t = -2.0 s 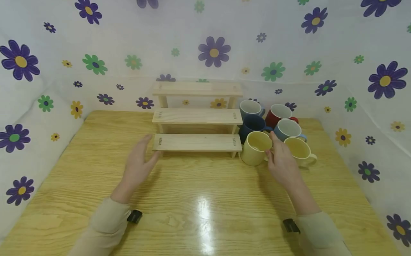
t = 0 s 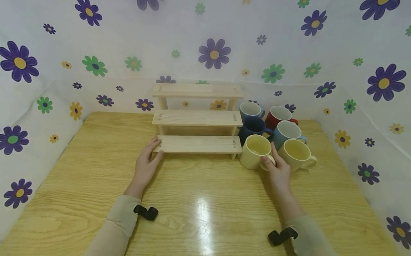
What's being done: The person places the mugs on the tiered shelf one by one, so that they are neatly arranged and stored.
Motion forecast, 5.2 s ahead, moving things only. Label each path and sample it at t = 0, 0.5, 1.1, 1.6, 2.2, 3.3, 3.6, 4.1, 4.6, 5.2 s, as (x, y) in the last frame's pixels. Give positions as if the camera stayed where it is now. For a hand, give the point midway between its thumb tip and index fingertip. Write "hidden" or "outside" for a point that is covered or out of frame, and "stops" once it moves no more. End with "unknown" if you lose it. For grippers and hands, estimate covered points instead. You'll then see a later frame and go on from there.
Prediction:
pale yellow mug: (256, 151) (256, 151) (257, 153) (256, 154) (261, 146) (222, 111) (207, 99) (185, 83) (170, 74) (158, 72)
right hand: (267, 149) (268, 150) (269, 152) (270, 152) (276, 145) (237, 104) (221, 89) (196, 71) (176, 60) (164, 58)

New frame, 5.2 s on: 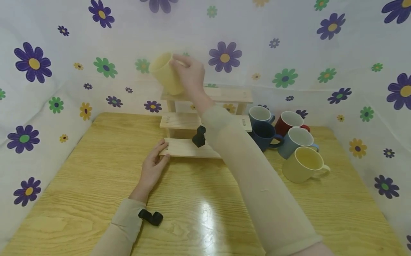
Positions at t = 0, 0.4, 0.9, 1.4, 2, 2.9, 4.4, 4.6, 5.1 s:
pale yellow mug: (168, 74) (170, 74) (176, 76) stops
right hand: (174, 60) (180, 61) (190, 64) (192, 68) (199, 74) (213, 102) (246, 138) (253, 139) (277, 140)

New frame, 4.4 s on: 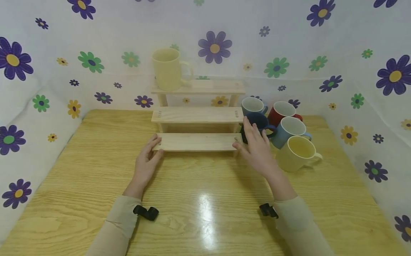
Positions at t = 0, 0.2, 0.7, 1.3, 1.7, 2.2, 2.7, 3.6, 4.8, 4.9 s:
right hand: (239, 130) (246, 131) (269, 132) (298, 133) (311, 138) (307, 146) (307, 146) (310, 151) stops

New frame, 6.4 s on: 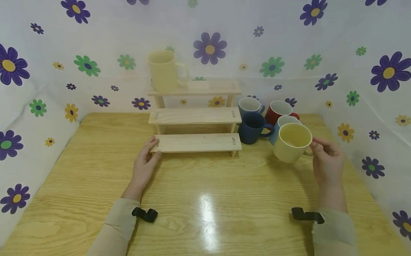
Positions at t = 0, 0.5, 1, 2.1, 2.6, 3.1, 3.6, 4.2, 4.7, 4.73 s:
pale yellow mug: (292, 142) (287, 137) (278, 123) (222, 76) (211, 70) (214, 70) (219, 71) stops
right hand: (311, 140) (308, 134) (298, 118) (237, 66) (223, 57) (226, 56) (232, 61) (241, 70) (250, 104) (251, 105)

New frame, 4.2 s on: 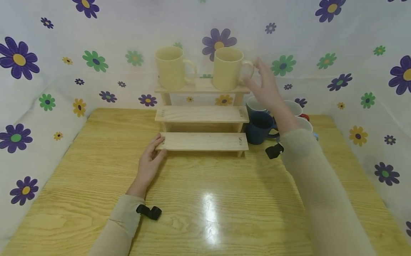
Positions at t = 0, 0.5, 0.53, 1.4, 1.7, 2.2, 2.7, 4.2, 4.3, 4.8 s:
dark blue mug: (259, 128) (259, 128) (259, 128) (259, 128) (260, 130) (260, 130) (261, 130) (243, 111) (237, 110) (200, 103)
right hand: (251, 69) (259, 103) (259, 105) (268, 121) (267, 124) (268, 124) (269, 124) (257, 105) (249, 102) (210, 96)

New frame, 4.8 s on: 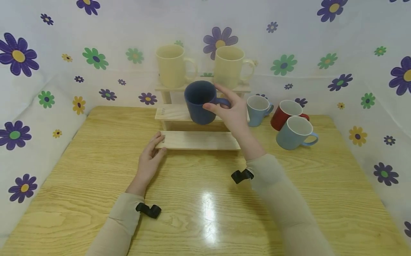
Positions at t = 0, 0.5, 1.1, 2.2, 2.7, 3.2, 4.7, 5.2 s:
dark blue mug: (201, 102) (177, 100) (169, 98) stops
right hand: (211, 95) (184, 94) (176, 92) (185, 94) (206, 106) (242, 113) (304, 122) (306, 128)

